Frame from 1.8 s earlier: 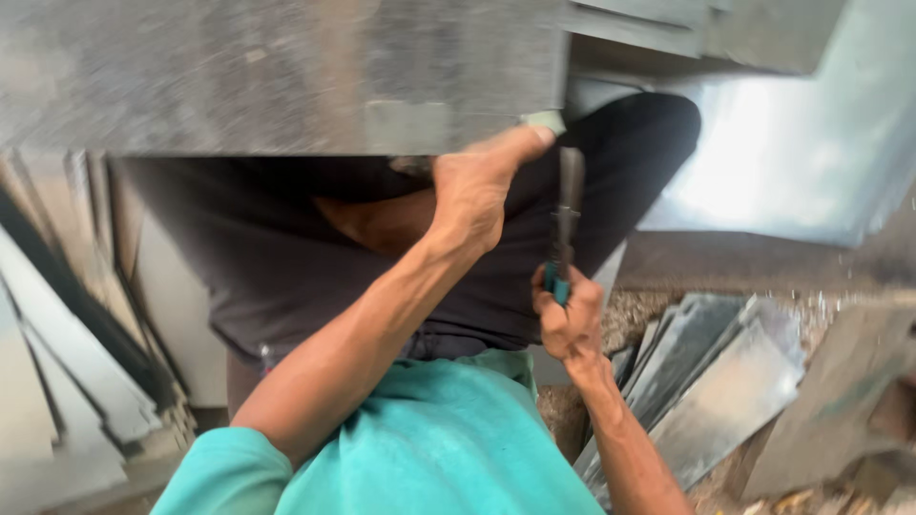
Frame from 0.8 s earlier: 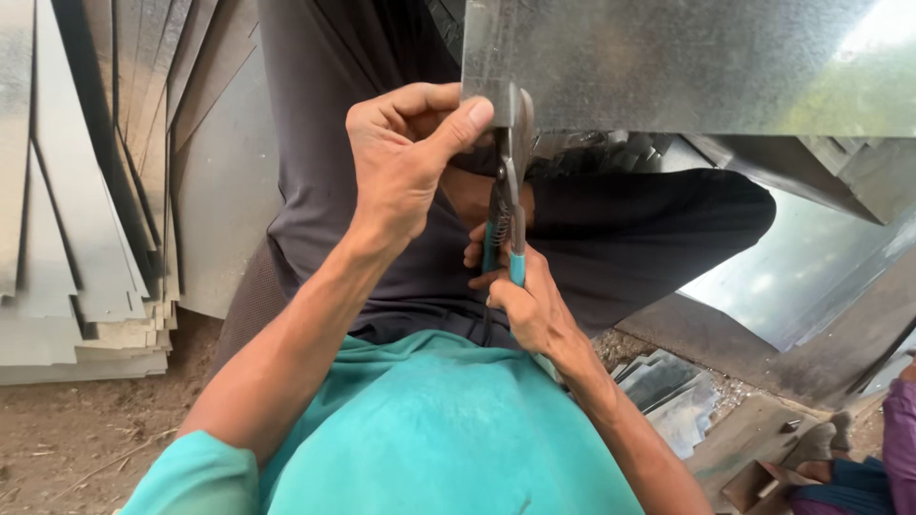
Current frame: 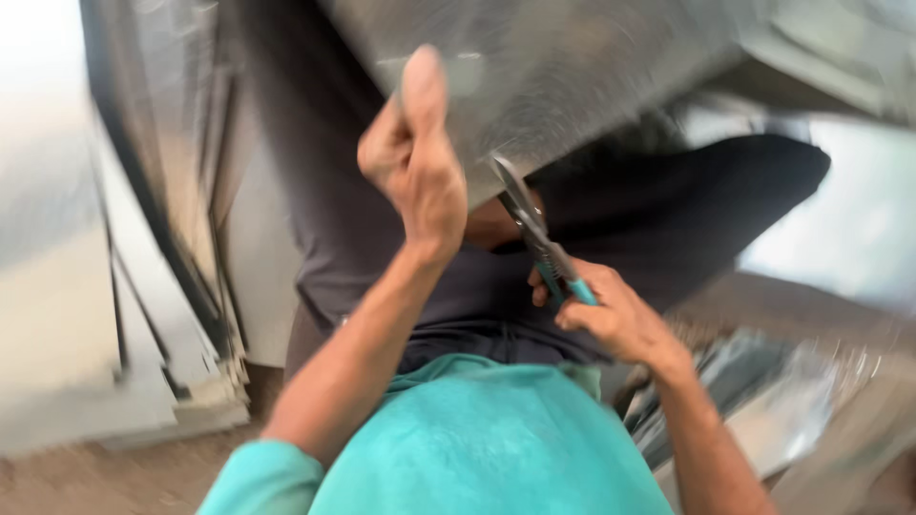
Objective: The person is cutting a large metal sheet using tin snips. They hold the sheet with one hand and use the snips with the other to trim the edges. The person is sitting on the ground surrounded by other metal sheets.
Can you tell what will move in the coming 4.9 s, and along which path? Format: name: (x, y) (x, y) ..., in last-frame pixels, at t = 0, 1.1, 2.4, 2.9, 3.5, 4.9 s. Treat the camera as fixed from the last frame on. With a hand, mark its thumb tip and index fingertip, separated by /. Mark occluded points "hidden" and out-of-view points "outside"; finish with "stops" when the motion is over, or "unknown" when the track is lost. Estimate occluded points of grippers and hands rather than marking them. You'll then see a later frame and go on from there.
tin snips with teal handles: (538, 236) (614, 242) (525, 214) (532, 208) (632, 241) (609, 212)
galvanized metal sheet with orange mark: (544, 64) (483, 121) (626, 88) (653, 89) (503, 109) outside
left hand: (432, 73)/(449, 100) (625, 160)/(606, 147) (463, 167)/(467, 154) (459, 56)/(466, 97) (649, 167)/(641, 154) (168, 113)/(226, 132)
right hand: (562, 314)/(531, 279) (611, 302)/(612, 288) (525, 313)/(502, 267) (540, 297)/(531, 282) (592, 315)/(583, 262) (586, 275)/(580, 264)

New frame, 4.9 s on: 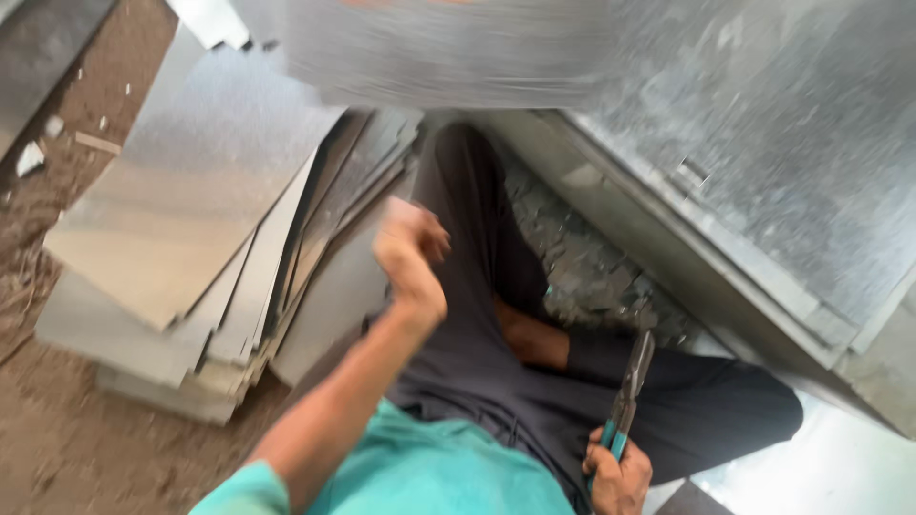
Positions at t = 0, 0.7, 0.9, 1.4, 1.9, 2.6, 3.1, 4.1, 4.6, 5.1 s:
tin snips with teal handles: (628, 396) (613, 395) (577, 371) (562, 343) (564, 340) (628, 419) (625, 408) (572, 386) (568, 355) (567, 370)
speckled galvanized metal sheet with slot: (780, 129) (774, 161) (765, 206) (688, 251) (685, 256) (562, 244) (565, 247) (691, 298) (688, 298) (692, 285)
left hand: (410, 189)/(429, 211) (553, 197)/(533, 204) (557, 250)/(556, 250) (542, 276)/(545, 270) (576, 190)/(553, 230) (653, 363)/(652, 348) (645, 356)/(642, 344) (537, 296)/(543, 289) (543, 299)/(551, 289) (588, 221)/(562, 259)
right hand: (594, 443)/(590, 433) (580, 444)/(575, 437) (560, 440)/(554, 424) (543, 414)/(535, 371) (549, 406)/(543, 405) (584, 467)/(585, 422) (591, 440)/(587, 443) (551, 460)/(543, 415) (545, 429)/(537, 396) (557, 432)/(553, 418)

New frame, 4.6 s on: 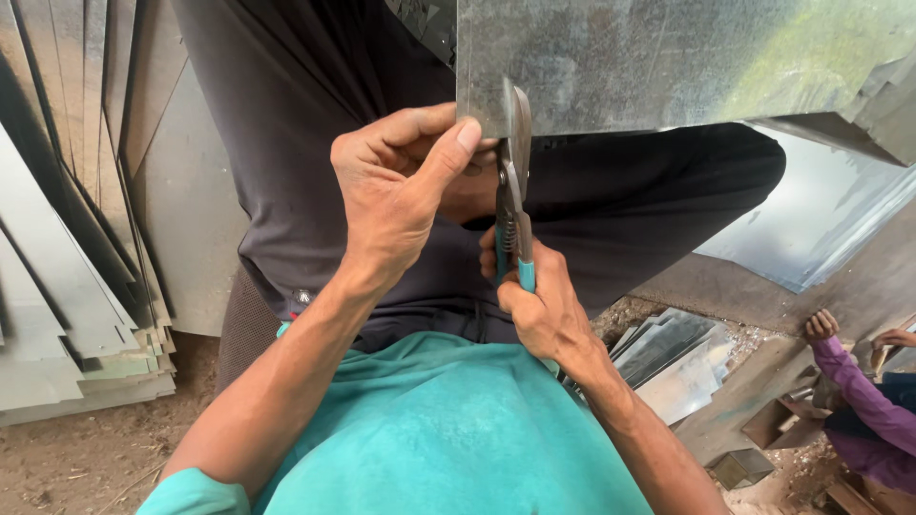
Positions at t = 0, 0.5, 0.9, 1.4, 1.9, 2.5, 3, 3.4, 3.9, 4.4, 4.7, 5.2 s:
tin snips with teal handles: (514, 189) (516, 204) (624, 270) (606, 246) (621, 281) (561, 221) (532, 190) (534, 184) (578, 241) (607, 219) (599, 212) (578, 215)
speckled galvanized metal sheet with slot: (673, 60) (693, 41) (533, 43) (559, 68) (542, 8) (712, 50) (722, 60) (712, 71) (563, 90) (497, 93) (491, 91) (436, 65)
left hand: (462, 138)/(469, 116) outside/(472, 59) (650, 191)/(635, 175) (654, 194)/(643, 172) (677, 208)/(672, 189) (500, 62)/(484, 104) (501, 119)/(503, 105) (506, 117)/(505, 110) (540, 79)/(496, 151) (640, 159)/(630, 139) (636, 158)/(624, 137) (558, 178)/(534, 149)
right hand: (509, 290)/(489, 251) (522, 281)/(513, 263) (574, 325)/(566, 275) (561, 306)/(549, 289) (589, 325)/(581, 313) (537, 294)/(530, 281) (521, 290)/(497, 230) (527, 277)/(515, 267) (567, 316)/(544, 270) (570, 298)/(559, 251) (565, 279)/(558, 271) (569, 287)/(565, 279)

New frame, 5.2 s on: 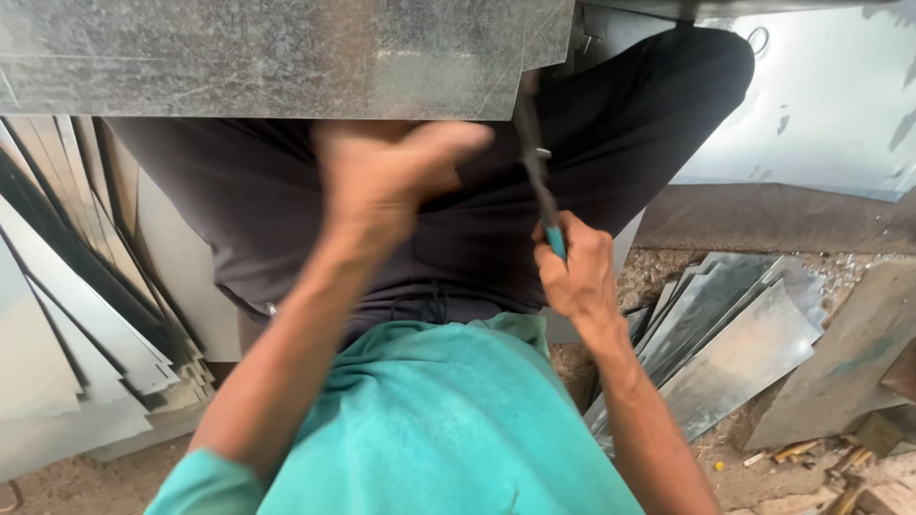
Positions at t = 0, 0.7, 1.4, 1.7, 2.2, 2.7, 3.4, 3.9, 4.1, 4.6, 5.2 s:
tin snips with teal handles: (538, 172) (448, 158) (462, 164) (594, 227) (568, 186) (551, 199) (551, 160) (535, 155) (525, 163) (438, 165) (416, 149)
speckled galvanized metal sheet with slot: (279, 57) outside outside (414, 43) (403, 26) outside outside hidden hidden hidden hidden
left hand: (458, 134)/(427, 112) (340, 91)/(344, 76) outside/(339, 27) (586, 106)/(582, 99) (587, 113)/(580, 93) (564, 66)/(550, 57) outside outside outside (285, 67)/(288, 47) (288, 84)/(294, 73)
right hand: (546, 251)/(544, 243) (467, 268)/(438, 217) (494, 257)/(478, 240) (548, 301)/(534, 253) (535, 265)/(526, 230) (561, 250)/(565, 238) (527, 215)/(522, 206) (518, 217)/(516, 207) (509, 225)/(507, 215) (464, 270)/(429, 223) (437, 244)/(423, 228)

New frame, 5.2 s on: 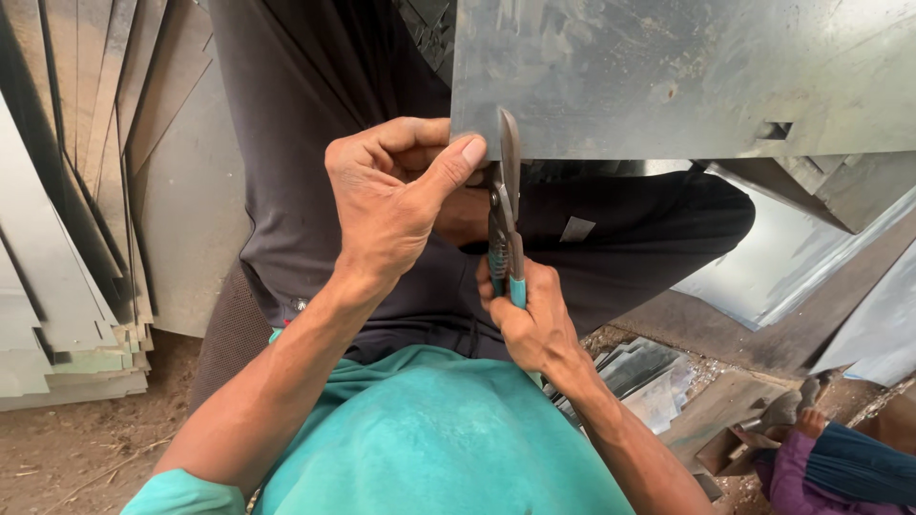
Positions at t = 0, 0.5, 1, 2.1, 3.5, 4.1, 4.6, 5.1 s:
tin snips with teal handles: (507, 212) (540, 265) (583, 252) (549, 258) (603, 315) (591, 284) (608, 308) (558, 271)
smudged grey metal sheet with slot: (680, 79) (539, 90) (451, 113) (539, 119) (525, 115) (540, 112) (525, 57) (632, 93)
left hand: (474, 146)/(473, 133) (513, 87)/(494, 141) (619, 195)/(610, 184) (397, 47)/outside (626, 238)/(611, 239) (638, 240)/(625, 222) (674, 256)/(665, 224) (459, 15)/(447, 39)
right hand: (502, 303)/(485, 281) (539, 335)/(520, 298) (547, 326)/(540, 277) (529, 316)/(517, 311) (558, 365)/(548, 315) (549, 339)/(539, 322) (569, 349)/(562, 340) (532, 331)/(518, 321)

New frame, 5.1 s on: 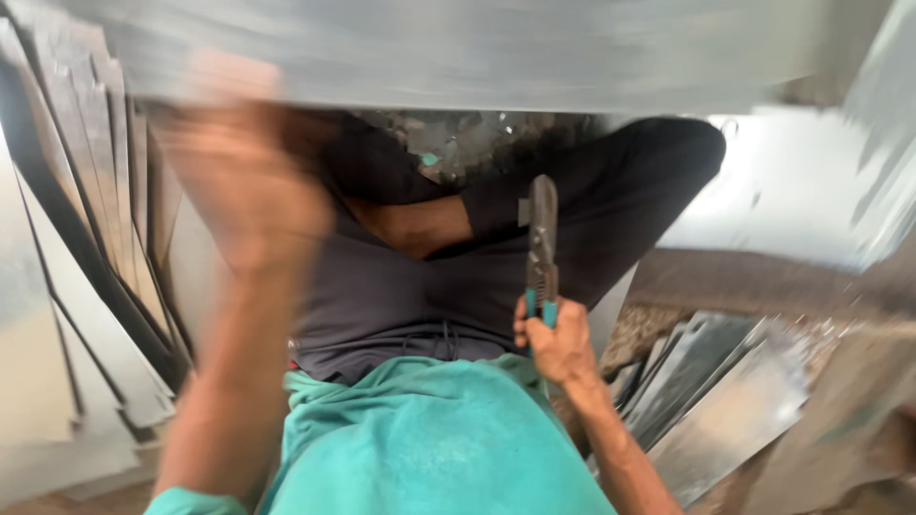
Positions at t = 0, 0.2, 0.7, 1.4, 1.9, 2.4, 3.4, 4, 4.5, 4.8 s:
tin snips with teal handles: (541, 255) (494, 249) (449, 220) (566, 265) (564, 236) (547, 232) (458, 241) (453, 227) (582, 274) (565, 248)
smudged grey metal sheet with slot: (458, 54) (559, 71) (507, 81) (428, 116) (401, 145) (387, 111) (524, 109) (506, 105) (436, 140) (433, 145)
left hand: (273, 54)/(281, 76) (398, 153)/(405, 152) (372, 170)/(374, 155) (488, 154)/(485, 176) (551, 175)/(547, 160) (530, 143)/(519, 133) (381, 168)/(383, 163) (369, 113)/(362, 148) (565, 169)/(556, 162) (576, 178)/(568, 161)
right hand: (531, 321)/(519, 316) (494, 334)/(472, 299) (453, 313)/(436, 274) (537, 333)/(524, 287) (540, 321)/(532, 275) (561, 289)/(563, 282) (469, 331)/(446, 281) (462, 305)/(460, 306) (549, 342)/(535, 294) (537, 324)/(524, 279)

